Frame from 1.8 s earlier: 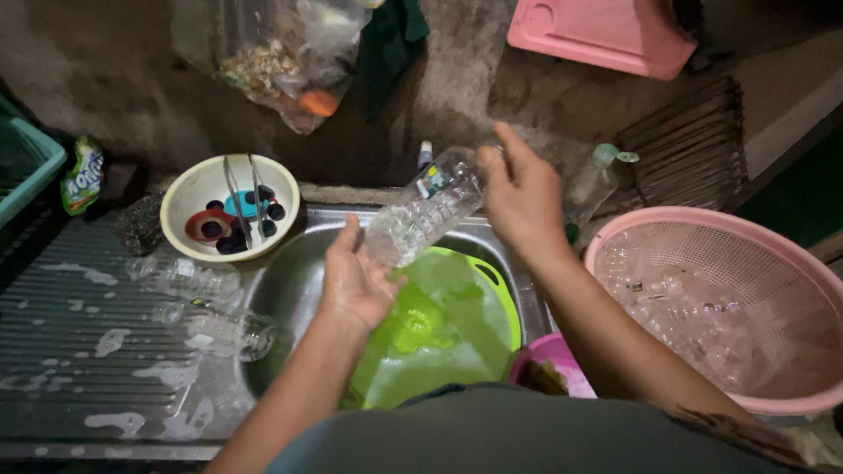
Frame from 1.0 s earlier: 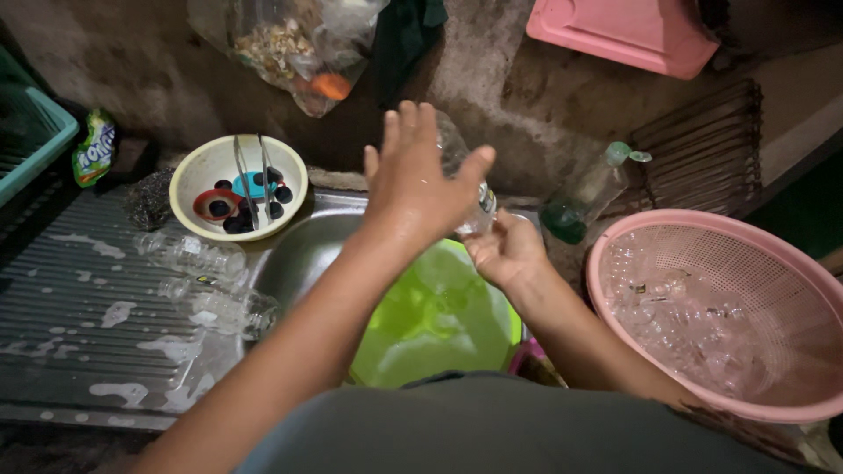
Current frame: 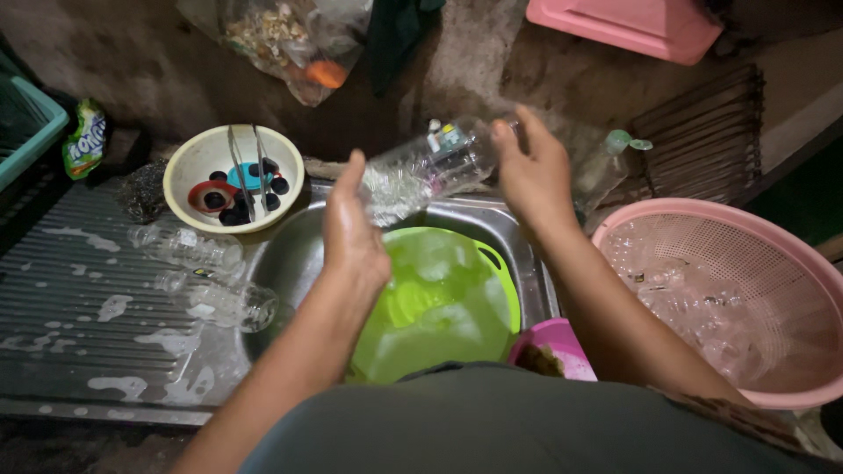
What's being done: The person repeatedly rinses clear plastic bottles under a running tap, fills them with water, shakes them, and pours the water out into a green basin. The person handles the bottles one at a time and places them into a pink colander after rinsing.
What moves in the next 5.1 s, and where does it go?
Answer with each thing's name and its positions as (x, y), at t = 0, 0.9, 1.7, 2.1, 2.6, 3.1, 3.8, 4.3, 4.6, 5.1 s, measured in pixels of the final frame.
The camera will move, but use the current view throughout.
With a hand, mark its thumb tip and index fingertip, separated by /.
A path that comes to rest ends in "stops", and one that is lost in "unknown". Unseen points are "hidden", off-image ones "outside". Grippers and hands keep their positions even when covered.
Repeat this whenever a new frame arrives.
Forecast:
clear plastic bottle: (428, 171) (422, 151) (389, 143) (413, 152) (396, 174) (394, 177) (397, 156) (395, 183) (397, 169) (398, 160)
left hand: (360, 157)/(352, 175) (350, 133)/(364, 140) (362, 112)/(340, 100) (425, 149)/(366, 78) (343, 187)/(361, 191) (315, 146)/(338, 163) (310, 146)/(331, 152) (314, 181)/(346, 187) (381, 118)/(324, 102) (317, 160)/(335, 159)
right hand: (497, 120)/(519, 98) (504, 114)/(514, 101) (478, 150)/(465, 151) (458, 181)/(440, 175) (438, 124)/(440, 77) (475, 135)/(481, 117) (481, 128)/(492, 109) (465, 146)/(481, 123) (448, 191)/(433, 190) (483, 134)/(490, 117)

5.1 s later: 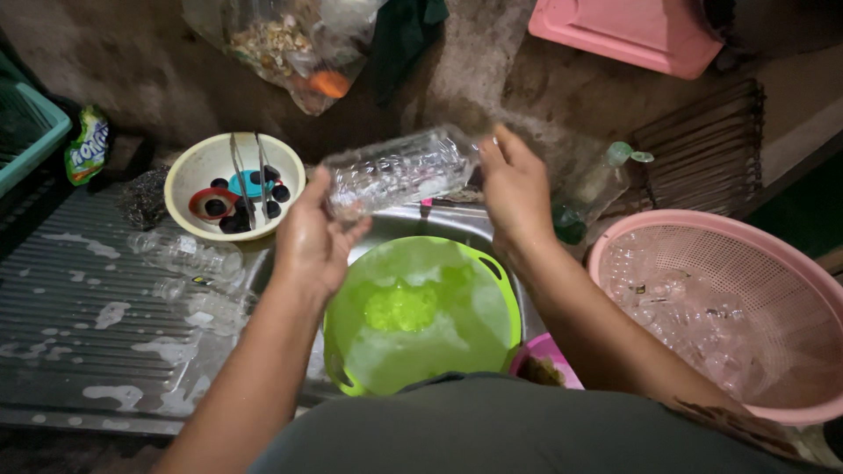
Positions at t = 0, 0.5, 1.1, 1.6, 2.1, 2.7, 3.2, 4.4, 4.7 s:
clear plastic bottle: (400, 171) (394, 201) (409, 162) (387, 195) (389, 152) (391, 175) (410, 202) (403, 238) (420, 232)
left hand: (320, 171)/(338, 169) (320, 202)/(352, 201) (389, 151)/(367, 110) (330, 225)/(367, 227) (353, 133)/(333, 104) (317, 184)/(326, 190) (346, 213)/(368, 219) (402, 223)/(401, 234) (413, 213)/(405, 213)
right hand: (485, 147)/(492, 130) (467, 142)/(476, 120) (463, 199)/(449, 193) (428, 150)/(433, 104) (462, 194)/(442, 187) (473, 162)/(473, 142) (459, 135)/(475, 116) (454, 179)/(467, 163) (452, 170)/(461, 149)

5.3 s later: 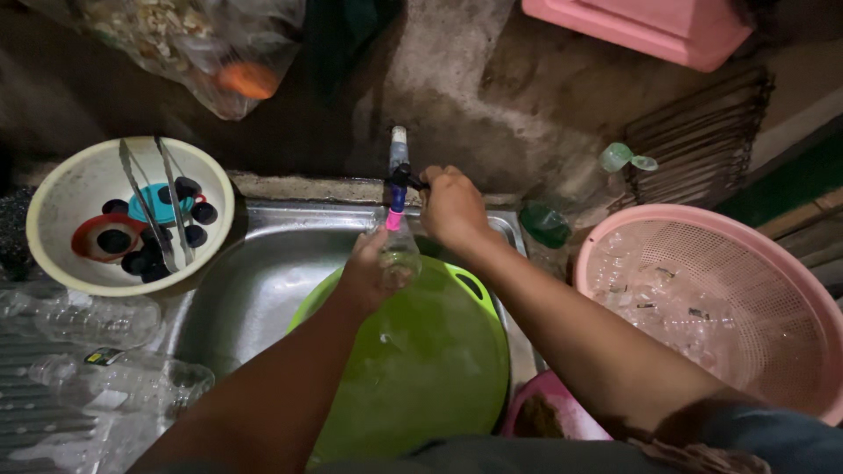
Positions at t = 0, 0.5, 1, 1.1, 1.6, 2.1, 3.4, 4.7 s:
clear plastic bottle: (396, 255) (371, 240) (396, 276) (394, 279) (405, 299) (388, 279) (423, 326) (424, 332)
left hand: (387, 221)/(400, 225) (372, 234)/(381, 242) (394, 283)/(398, 286) (391, 286)/(396, 287) (399, 307)/(408, 310) (339, 252)/(396, 267) (370, 292)/(454, 329) (368, 296)/(449, 335)
right hand: (426, 191)/(424, 178) (393, 240)/(392, 227) (419, 183)/(437, 170) (424, 187)/(428, 183) (435, 180)/(441, 177) (417, 221)/(404, 229) (440, 329)/(434, 261) (434, 336)/(429, 273)

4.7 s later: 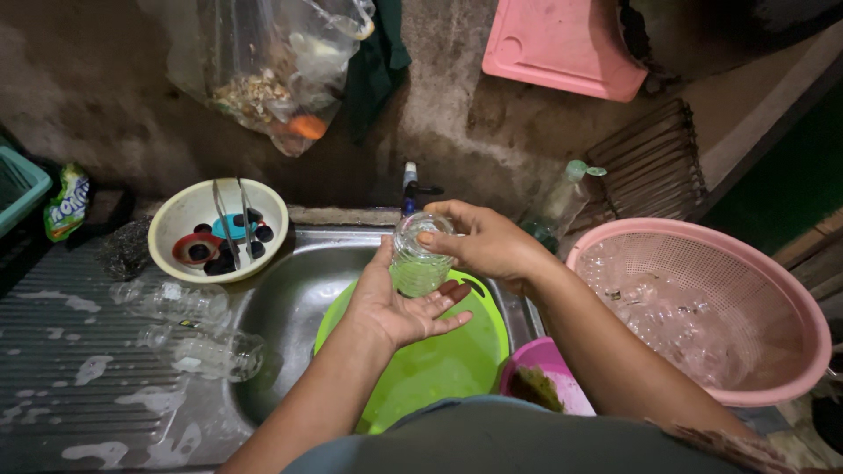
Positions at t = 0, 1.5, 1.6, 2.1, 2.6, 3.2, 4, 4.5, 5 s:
clear plastic bottle: (421, 255) (492, 273) (494, 275) (516, 271) (715, 270) (676, 290) hidden hidden hidden
clear plastic bottle with black and yellow sticker: (207, 352) (207, 352) (207, 352) (207, 352) (207, 352) (207, 352) (207, 352) (164, 337) (220, 342)
left hand: (385, 233)/(442, 272) (467, 264)/(480, 309) (468, 265)/(485, 308) (484, 262)/(515, 296) (609, 258)/(615, 282) (560, 264)/(569, 286) (300, 291)/(307, 301) (234, 309)/(171, 350) (240, 322)/(220, 353)
right hand: (423, 239)/(423, 216) (483, 283)/(504, 225) (485, 286)/(504, 229) (512, 280)/(536, 226) (688, 271)/(738, 231) (645, 291)/(684, 270) (334, 303)/(347, 272) (300, 302)/(315, 272) (335, 308)/(347, 295)

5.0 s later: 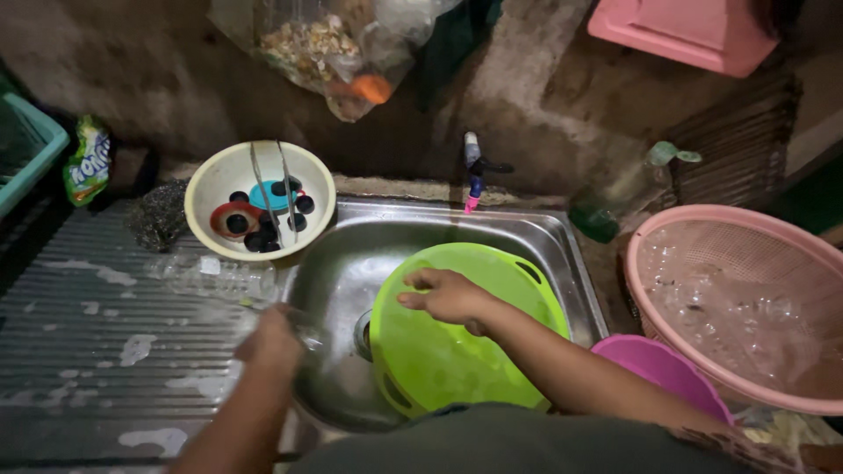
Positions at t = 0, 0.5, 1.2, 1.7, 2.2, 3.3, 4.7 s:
clear plastic bottle with black and yellow sticker: (263, 327) (386, 280) (401, 279) (381, 277) (397, 281) (435, 263) (454, 254)
left hand: (284, 306)/(262, 337) (397, 292)/(389, 277) (400, 259)/(409, 286) (383, 251)/(403, 270) (384, 249)/(409, 270) (446, 285)/(414, 249) (468, 273)/(438, 244)
right hand: (403, 301)/(409, 284) (481, 311)/(471, 315) (486, 292)/(477, 299) (431, 248)/(414, 258) (490, 313)/(482, 316) (494, 176)/(497, 154) (499, 186)/(495, 166)

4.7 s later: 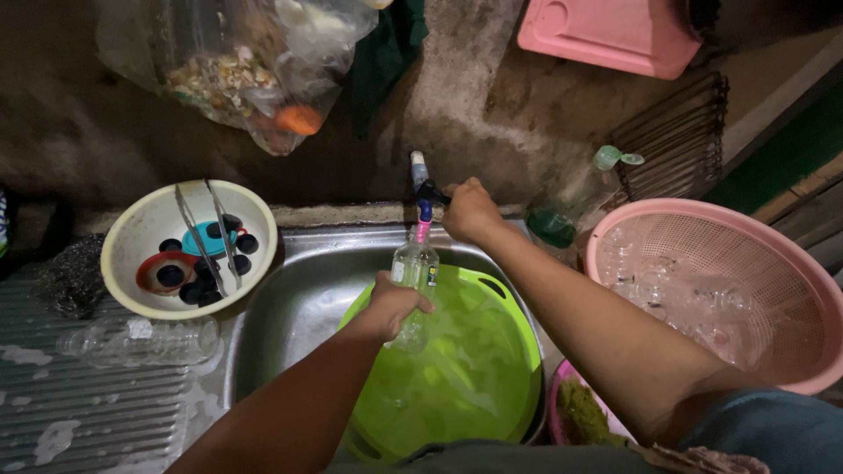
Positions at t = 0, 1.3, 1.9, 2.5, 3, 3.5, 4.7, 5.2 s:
clear plastic bottle with black and yellow sticker: (414, 287) (405, 309) (412, 319) (394, 285) (422, 287) (396, 306) (401, 259) (393, 280)
left hand: (429, 307)/(396, 277) (416, 331)/(398, 296) (426, 352)/(405, 278) (298, 278)/(350, 275) (428, 269)/(359, 214) (304, 309)/(379, 310) (299, 266)/(331, 240) (294, 287)/(345, 265)
right hand: (452, 212)/(447, 191) (464, 194)/(455, 181) (416, 264)/(427, 233) (477, 226)/(478, 197) (461, 300)/(436, 295) (449, 250)/(470, 195) (486, 201)/(500, 171) (467, 214)/(492, 171)

